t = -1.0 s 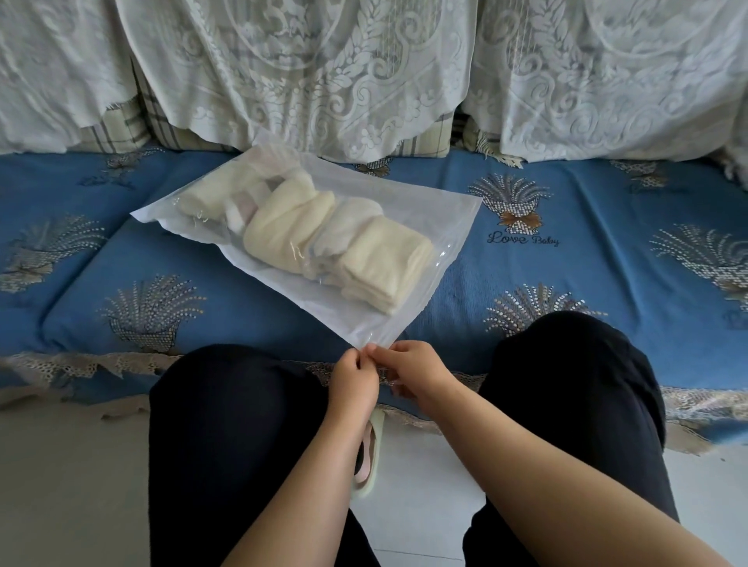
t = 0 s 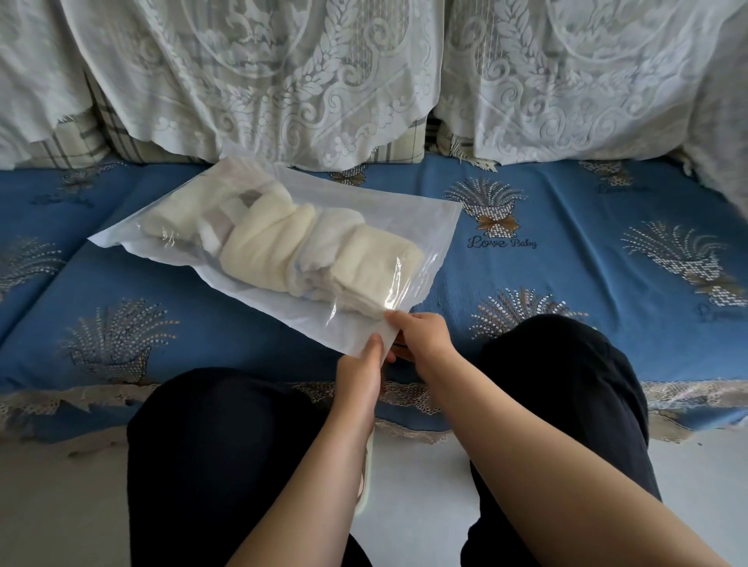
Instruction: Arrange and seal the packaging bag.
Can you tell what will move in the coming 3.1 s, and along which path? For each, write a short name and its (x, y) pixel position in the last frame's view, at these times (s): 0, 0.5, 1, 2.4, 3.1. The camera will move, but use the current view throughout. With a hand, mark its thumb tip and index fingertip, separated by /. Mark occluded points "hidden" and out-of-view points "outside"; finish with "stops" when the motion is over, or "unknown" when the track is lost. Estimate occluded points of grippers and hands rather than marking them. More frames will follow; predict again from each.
left hand: (376, 335)/(391, 360) (378, 337)/(390, 364) (382, 341)/(392, 363) (396, 300)/(405, 294) (401, 295)/(410, 294)
right hand: (387, 316)/(394, 331) (394, 296)/(397, 301) (405, 269)/(413, 269) (433, 247)/(443, 246) (437, 228)/(444, 228)

